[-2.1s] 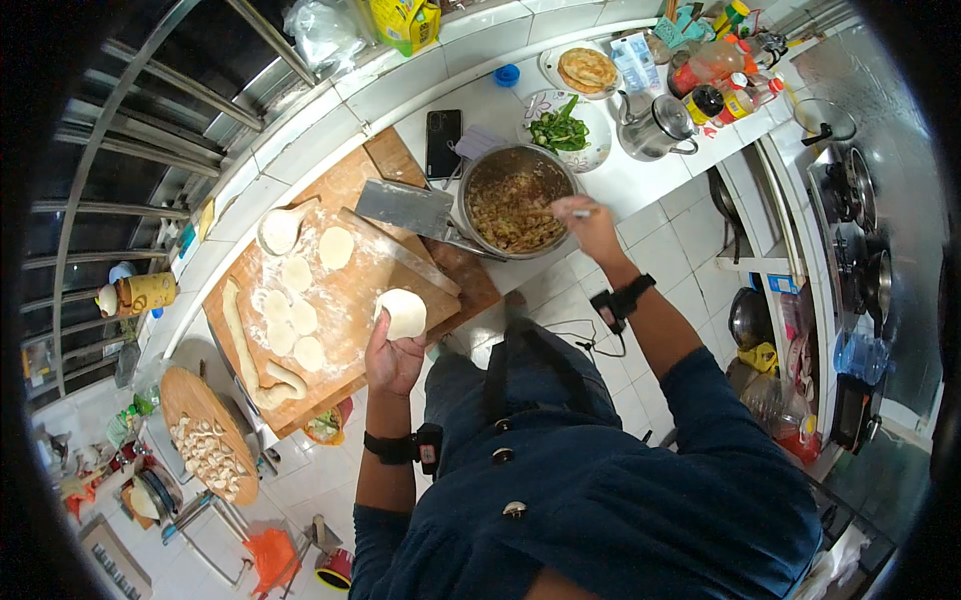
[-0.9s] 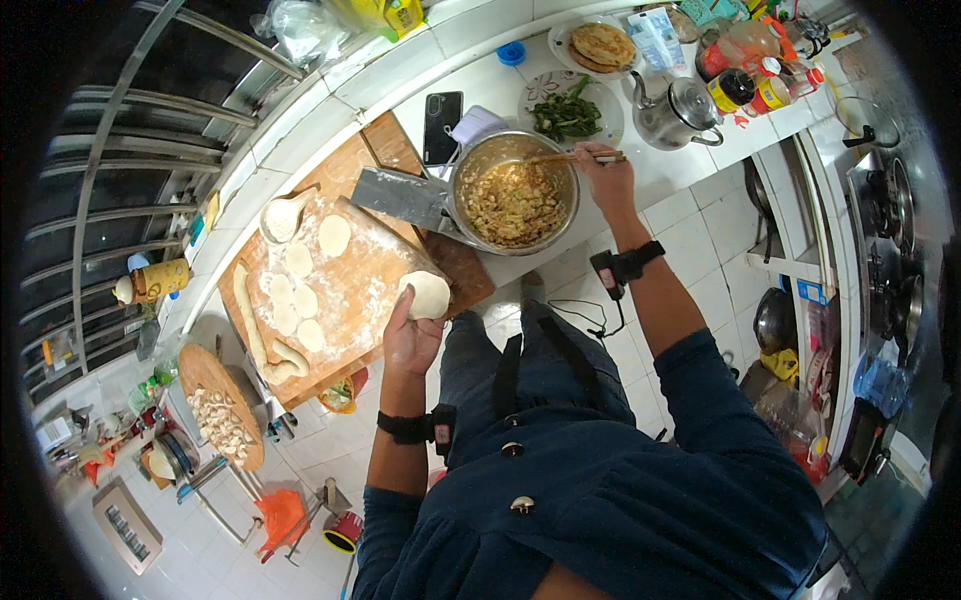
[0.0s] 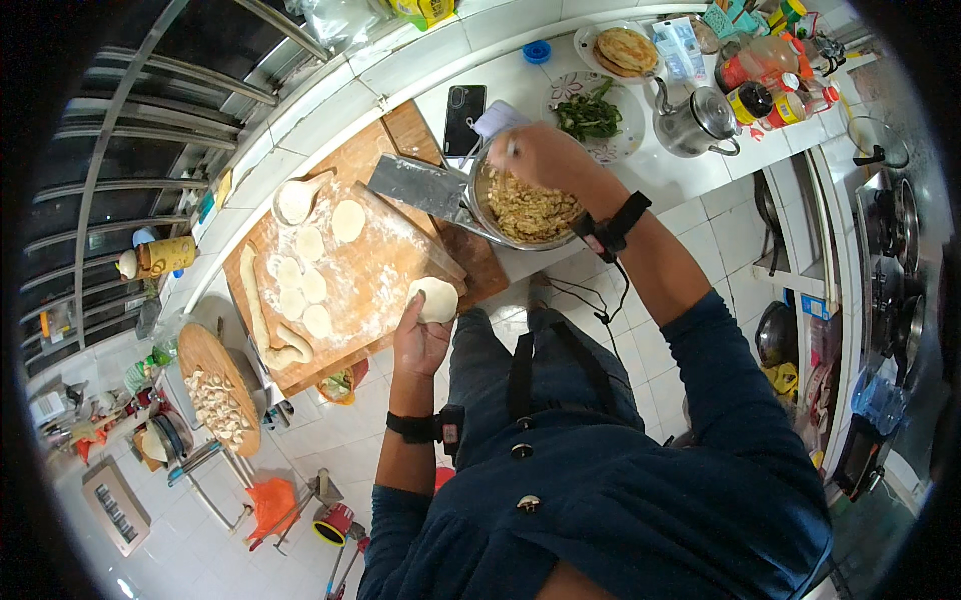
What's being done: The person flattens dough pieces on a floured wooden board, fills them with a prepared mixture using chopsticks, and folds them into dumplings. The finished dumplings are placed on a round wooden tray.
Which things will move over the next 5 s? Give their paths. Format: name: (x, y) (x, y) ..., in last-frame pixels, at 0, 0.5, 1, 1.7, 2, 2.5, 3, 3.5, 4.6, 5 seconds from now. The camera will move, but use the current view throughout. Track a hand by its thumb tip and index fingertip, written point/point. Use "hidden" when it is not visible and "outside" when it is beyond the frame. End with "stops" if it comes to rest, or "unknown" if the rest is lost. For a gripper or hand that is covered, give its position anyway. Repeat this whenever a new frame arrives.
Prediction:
pair of wooden chopsticks: (509, 154) (537, 143) (591, 165) (563, 193) (569, 163) (580, 194) (587, 196) (586, 214) (587, 205) (594, 216)
round dumpling wrapper: (434, 300) (440, 294) (462, 274) (492, 249) (492, 249) (493, 249) (492, 250) (491, 249) (493, 249) (483, 245)
left hand: (417, 294)/(428, 280) (425, 289)/(436, 275) (442, 263)/(460, 252) (477, 237)/(489, 231) (478, 238)/(490, 232) (477, 238)/(489, 233) (477, 238)/(488, 232) (477, 239)/(488, 233) (479, 239)/(492, 234) (463, 231)/(478, 224)
right hand: (493, 165)/(498, 162) (527, 142)/(533, 144) (610, 160)/(609, 158) (558, 193)/(558, 195) (559, 155)/(557, 157) (586, 185)/(584, 186) (592, 187)/(591, 187) (596, 209)/(595, 208) (598, 201)/(599, 196) (606, 209)/(602, 205)

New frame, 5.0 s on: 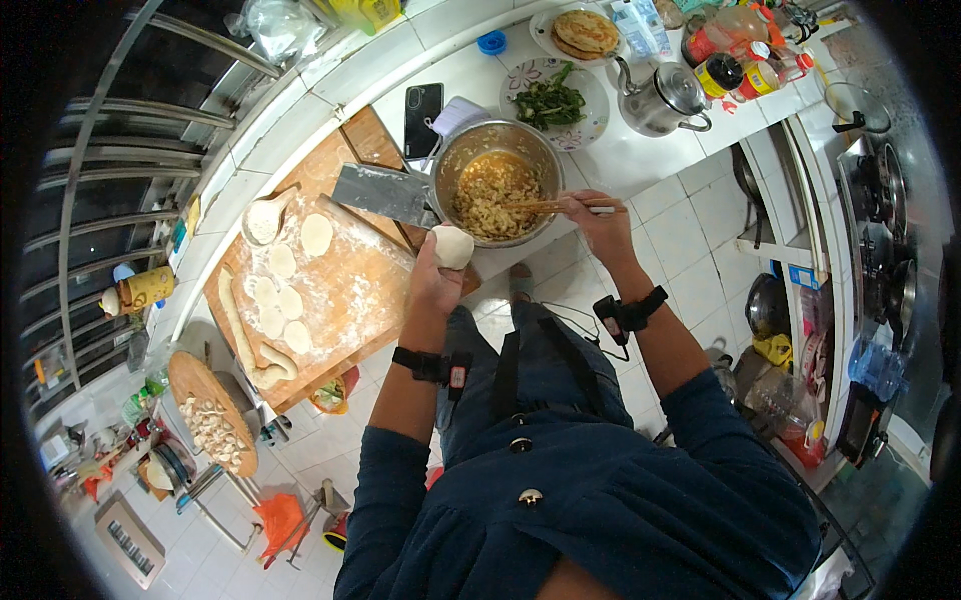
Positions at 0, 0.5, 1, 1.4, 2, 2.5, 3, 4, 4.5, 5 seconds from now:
pair of wooden chopsticks: (562, 206) (572, 202) (564, 198) (571, 204) (567, 212) (574, 202) (567, 226) (542, 224) (515, 198) (515, 198)
round dumpling wrapper: (452, 246) (446, 242) (480, 207) (470, 197) (473, 205) (468, 207) (469, 211) (462, 220) (467, 249) (400, 283)
left hand: (430, 234)/(445, 225) (425, 232)/(438, 224) (448, 201)/(471, 187) (438, 195)/(460, 179) (442, 201)/(466, 183) (438, 202)/(463, 185) (437, 207)/(460, 191) (455, 240)/(461, 201) (451, 272)/(469, 224) (419, 306)/(422, 253)
right hand: (573, 197)/(569, 194) (586, 192)/(580, 192) (590, 195)/(582, 190) (607, 208)/(597, 200) (605, 207)/(597, 200) (614, 203)/(604, 195) (583, 235)/(578, 225) (552, 244)/(541, 235) (510, 261)/(494, 259) (402, 279)/(389, 265)

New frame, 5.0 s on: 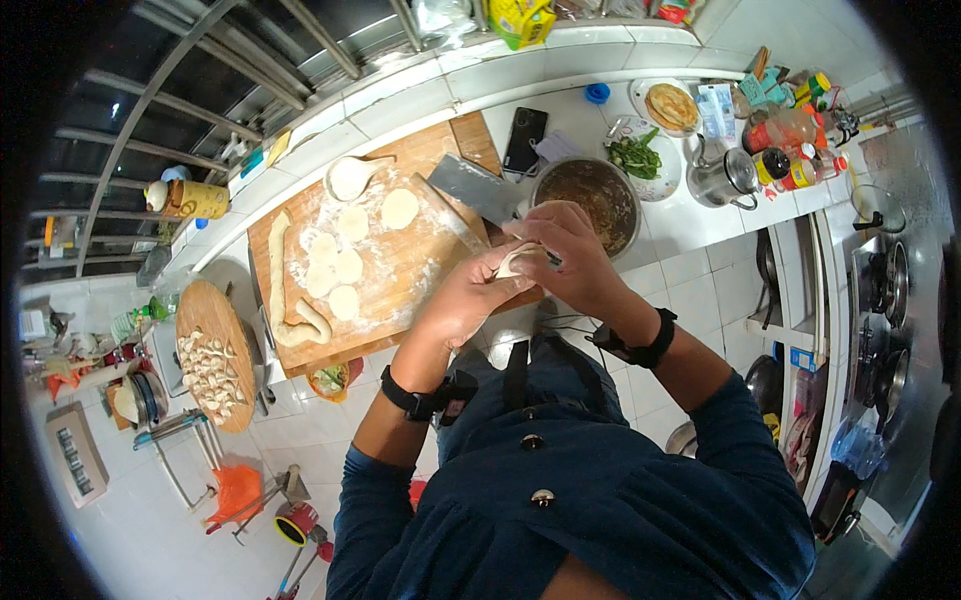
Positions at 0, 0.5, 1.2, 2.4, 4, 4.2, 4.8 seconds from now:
round dumpling wrapper: (518, 261) (411, 281) (321, 289) (301, 294) (219, 318) (219, 328) (219, 328)
left hand: (528, 286)/(538, 243) (447, 293)/(451, 233) (367, 266)/(360, 230) (344, 288)/(366, 261) (231, 305)/(230, 299) (308, 284)/(308, 278) (317, 269)/(316, 273)
right hand: (526, 257)/(519, 241) (446, 273)/(434, 258) (372, 268)/(368, 256) (340, 277)/(328, 237) (425, 319)/(429, 314) (429, 319)/(434, 313) (618, 278)/(637, 271)

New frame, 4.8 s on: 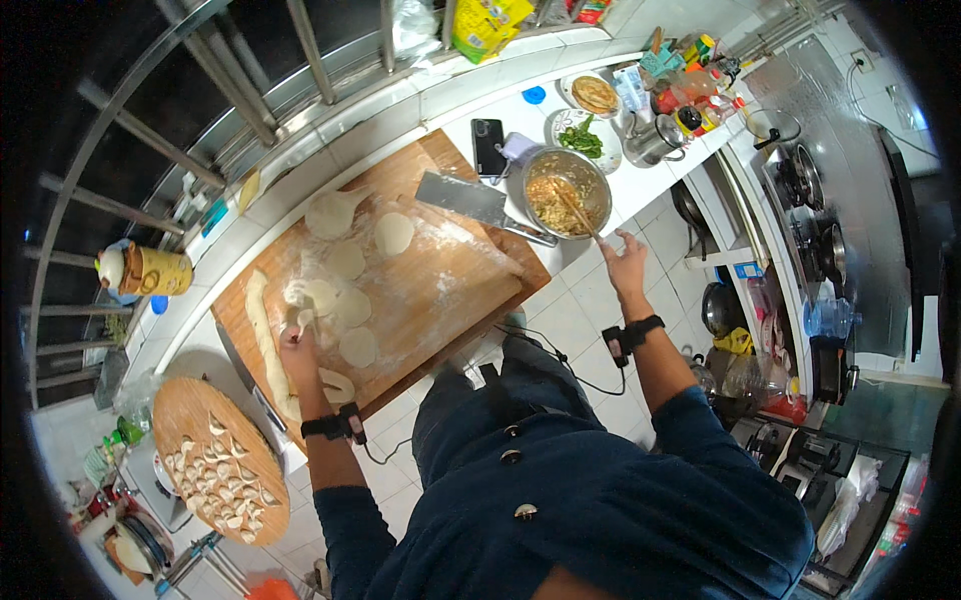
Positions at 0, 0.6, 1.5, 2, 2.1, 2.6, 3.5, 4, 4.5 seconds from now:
pair of wooden chopsticks: (580, 214) (588, 188) (599, 220) (605, 222) (610, 215) (627, 214) (622, 210) (622, 206) (591, 215)
round dumpling wrapper: (312, 327) (373, 284) (517, 242) (524, 232) (540, 222) (554, 201) stops
left hand: (306, 328)/(306, 332) (339, 301)/(338, 280) (477, 242)/(493, 230) (493, 227)/(503, 220) (511, 218)/(526, 210) (525, 199)/(541, 190) (526, 201)/(542, 192) (526, 200)/(543, 191) (516, 201)/(531, 192)
right hand: (606, 243)/(618, 232) (590, 183)/(591, 182) (602, 212)/(598, 214) (618, 217)/(613, 217) (625, 213)/(621, 211) (641, 222)/(639, 218) (642, 208)/(634, 207) (646, 202)/(640, 202) (604, 236)/(596, 225)

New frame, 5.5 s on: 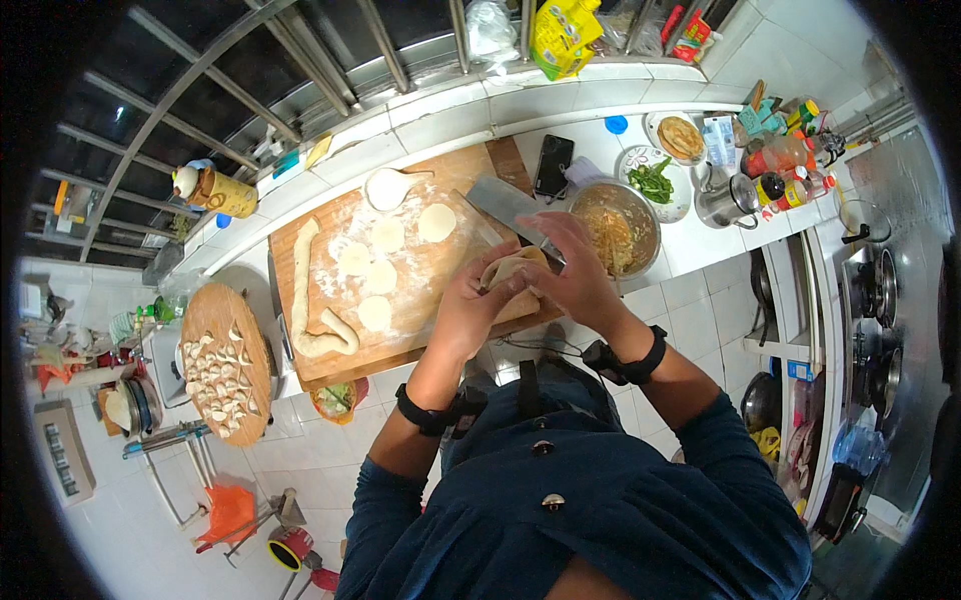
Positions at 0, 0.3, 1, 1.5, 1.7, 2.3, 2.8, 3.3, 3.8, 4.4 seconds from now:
round dumpling wrapper: (510, 271) (459, 281) (397, 286) (407, 285) (419, 285) (371, 273) (368, 281) (377, 294) (374, 290) (342, 292)
left hand: (522, 281)/(512, 244) (488, 290)/(466, 237) (429, 277)/(421, 245) (383, 273)/(408, 241) (392, 275)/(413, 241) (390, 292)/(412, 264) (362, 276)/(369, 239) (392, 302)/(393, 252) (405, 293)/(395, 249) (378, 306)/(367, 262)
right hand: (526, 262)/(525, 248) (485, 278)/(479, 266) (426, 278)/(420, 267) (418, 282)/(416, 247) (412, 286)/(410, 267) (395, 281)/(374, 263) (379, 287)/(368, 269) (400, 283)/(393, 272) (394, 282)/(386, 272) (355, 304)/(351, 296)

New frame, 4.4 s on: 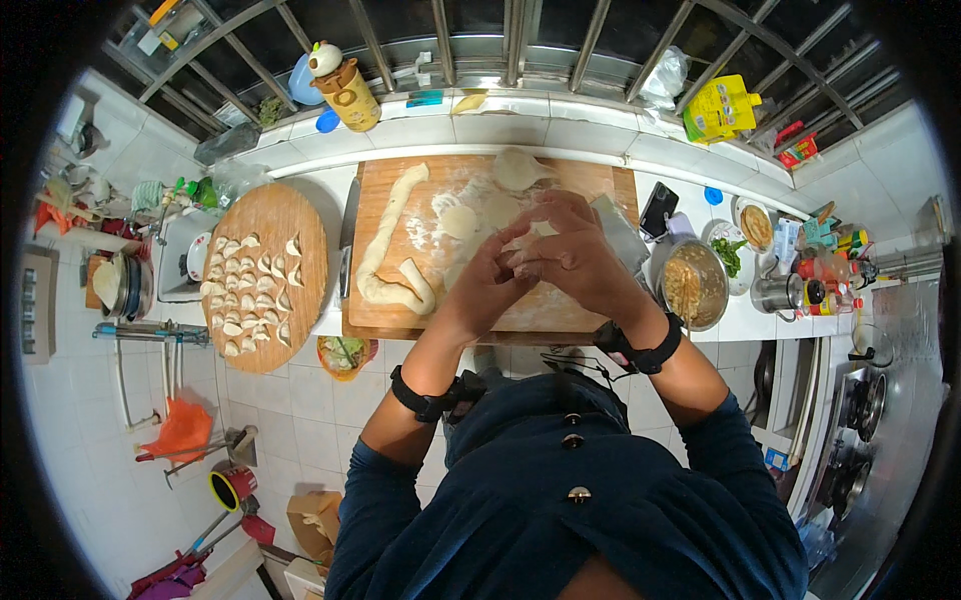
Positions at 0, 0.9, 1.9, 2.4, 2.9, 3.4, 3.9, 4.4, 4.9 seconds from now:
pair of wooden chopsticks: (686, 300) (686, 300) (686, 300) (686, 300) (715, 299) (726, 307) (698, 334) (713, 323) (731, 328)
round dumpling wrapper: (529, 247) (279, 238) stops
round dumpling wrapper: (458, 277) (458, 277) (458, 277) (476, 247) (550, 233) (650, 283) (651, 298) (678, 287) (692, 284)
left hand: (535, 276)/(529, 230) (288, 239)/(285, 235) (458, 284)/(451, 271) (460, 264)/(459, 258) (509, 226)/(519, 215) (618, 274)/(625, 274) (624, 285)/(633, 285) (649, 272)/(657, 274) (660, 270)/(671, 272)
right hand: (526, 265)/(523, 255) (528, 300)/(524, 279) (570, 322)/(572, 309) (689, 330)/(704, 330) (721, 310)/(725, 309) (728, 307)/(725, 306) (709, 336)/(704, 335) (727, 334)/(723, 330) (741, 342)/(741, 338)

